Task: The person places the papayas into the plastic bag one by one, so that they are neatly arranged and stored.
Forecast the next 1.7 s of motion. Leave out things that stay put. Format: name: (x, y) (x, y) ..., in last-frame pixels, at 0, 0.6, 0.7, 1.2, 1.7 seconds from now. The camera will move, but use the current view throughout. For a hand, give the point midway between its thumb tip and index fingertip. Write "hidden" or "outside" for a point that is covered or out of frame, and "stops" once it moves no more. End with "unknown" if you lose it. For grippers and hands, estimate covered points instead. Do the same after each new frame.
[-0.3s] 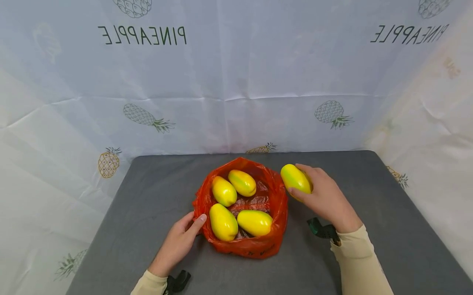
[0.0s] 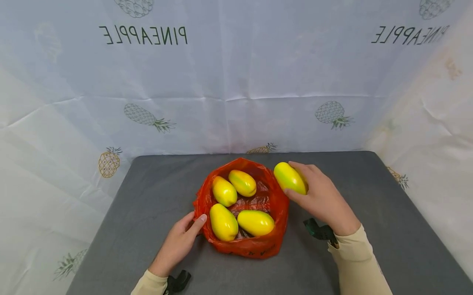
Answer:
yellow-green papaya: (290, 179) (258, 193) (257, 194) (257, 196) (257, 199)
right hand: (288, 179) (254, 193) (253, 194) (254, 197) (256, 200)

